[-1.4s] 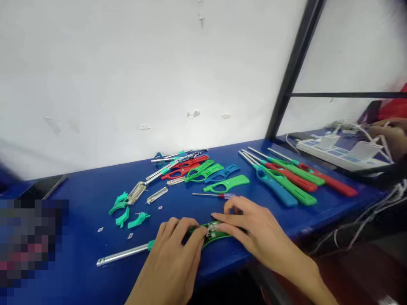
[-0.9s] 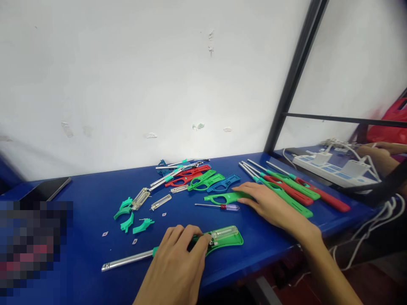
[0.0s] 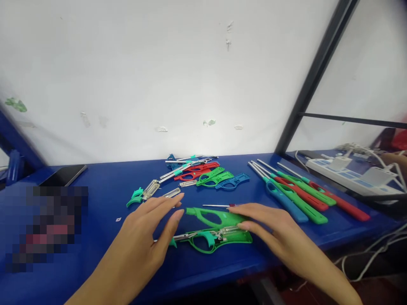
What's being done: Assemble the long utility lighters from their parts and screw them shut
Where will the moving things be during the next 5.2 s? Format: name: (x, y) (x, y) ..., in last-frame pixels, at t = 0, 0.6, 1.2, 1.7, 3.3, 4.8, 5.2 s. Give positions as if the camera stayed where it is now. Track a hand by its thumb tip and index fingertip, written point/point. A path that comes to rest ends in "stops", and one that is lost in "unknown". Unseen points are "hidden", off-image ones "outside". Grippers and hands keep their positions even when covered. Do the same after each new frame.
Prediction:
green long-nozzle utility lighter: (198, 239) (195, 244) (197, 243) (199, 241) (205, 239) (193, 251) (193, 251)
green handle cover shell: (219, 218) (212, 237) (213, 238) (218, 237) (226, 240) (216, 246) (216, 246)
left hand: (181, 215)/(185, 198) (182, 234)/(192, 238) (185, 234)/(190, 245) (173, 237)/(186, 240) (180, 234)/(199, 229) (135, 207)/(145, 208) (142, 205)/(147, 214)
right hand: (239, 222)/(226, 210) (234, 238)/(217, 227) (234, 239)/(218, 228) (232, 237)/(222, 232) (219, 243)/(222, 250) (238, 206)/(231, 200) (238, 206)/(235, 206)

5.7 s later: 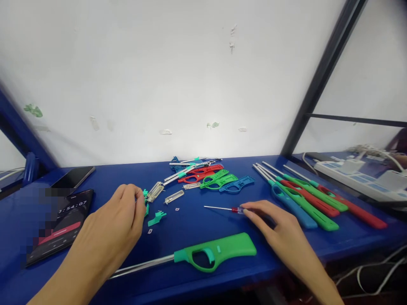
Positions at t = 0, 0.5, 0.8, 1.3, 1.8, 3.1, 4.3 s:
green long-nozzle utility lighter: (196, 253) (196, 249) (182, 245) (184, 244) (187, 244) (198, 244) (175, 246)
small screwdriver with purple and red handle: (231, 209) (230, 209) (230, 209) (232, 209) (254, 216) (257, 217) (238, 210)
left hand: (137, 200)/(140, 208) (131, 198)/(123, 219) (172, 215)/(170, 224) (200, 228)/(210, 233) (206, 229)/(218, 226) (217, 231)/(229, 222) (220, 245)/(229, 231)
right hand: (248, 209)/(243, 207) (227, 243)/(218, 247) (209, 228)/(206, 230) (242, 211)/(238, 209) (271, 201)/(267, 196) (270, 206)/(275, 201) (235, 201)/(223, 194)

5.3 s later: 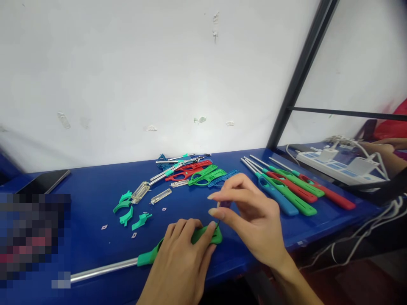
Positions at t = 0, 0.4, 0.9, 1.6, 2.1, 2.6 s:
right hand: (215, 207)/(211, 197) (224, 198)/(212, 185) (220, 205)/(212, 200) (222, 205)/(208, 199) (216, 209)/(213, 206) (216, 207)/(215, 198)

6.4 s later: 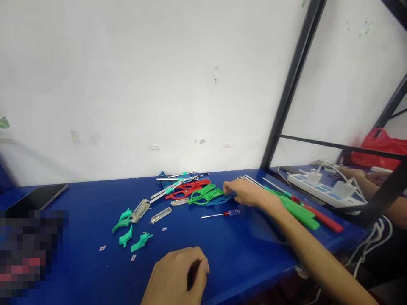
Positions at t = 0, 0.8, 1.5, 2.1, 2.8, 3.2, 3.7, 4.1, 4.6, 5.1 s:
blue handle half shell: (221, 200) (197, 234) (197, 234) (194, 236) (194, 236) (197, 235) (192, 270) (187, 275) (186, 278) (187, 278)
metal nozzle tube with teal collar and wires: (178, 178) (178, 178) (179, 175) (179, 171) (145, 223) (147, 227) (150, 257) (141, 274) (144, 298) (144, 297)
right hand: (226, 199)/(224, 193) (208, 206)/(192, 200) unknown

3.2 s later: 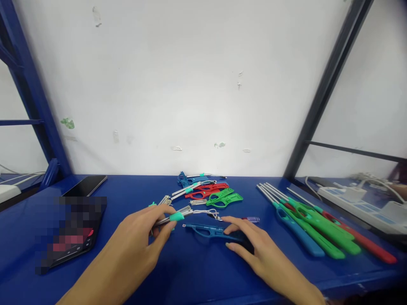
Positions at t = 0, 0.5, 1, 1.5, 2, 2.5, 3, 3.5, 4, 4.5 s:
blue handle half shell: (216, 234) (213, 265) (209, 267) (206, 271) (207, 271) (209, 268) (216, 268) (215, 265) stops
metal nozzle tube with teal collar and wires: (173, 218) (175, 245) (169, 257) (170, 279) (170, 278) (165, 277) (170, 274) (172, 270) (173, 271) (172, 274)
left hand: (175, 217)/(177, 219) (179, 244)/(178, 252) (174, 266)/(179, 246) unknown
right hand: (229, 244)/(220, 220) (233, 254)/(226, 233) (212, 247)/(204, 246) (208, 265)/(196, 265) (208, 265)/(196, 265) (215, 262)/(205, 254) (221, 255)/(214, 255) (226, 257)/(215, 255) (231, 256)/(220, 268) (223, 254)/(218, 251)

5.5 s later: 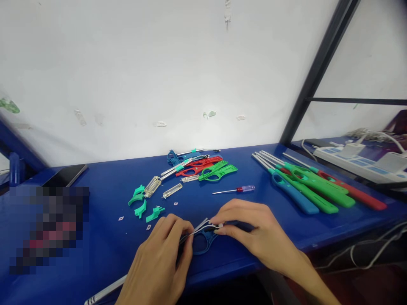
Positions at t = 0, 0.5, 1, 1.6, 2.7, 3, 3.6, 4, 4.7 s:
left hand: (188, 234)/(192, 237) (188, 235)/(192, 238) (191, 237)/(195, 230) (193, 237)/(199, 240) (189, 237)/(200, 239) (189, 236)/(198, 238) (189, 234)/(200, 234) (175, 239)/(189, 224) (171, 251)/(179, 240)
right hand: (215, 228)/(209, 226) (215, 229)/(211, 227) (215, 223)/(211, 225) (216, 224)/(209, 224) (216, 234)/(211, 232) (215, 232)/(212, 224) (213, 237)/(209, 234) stops

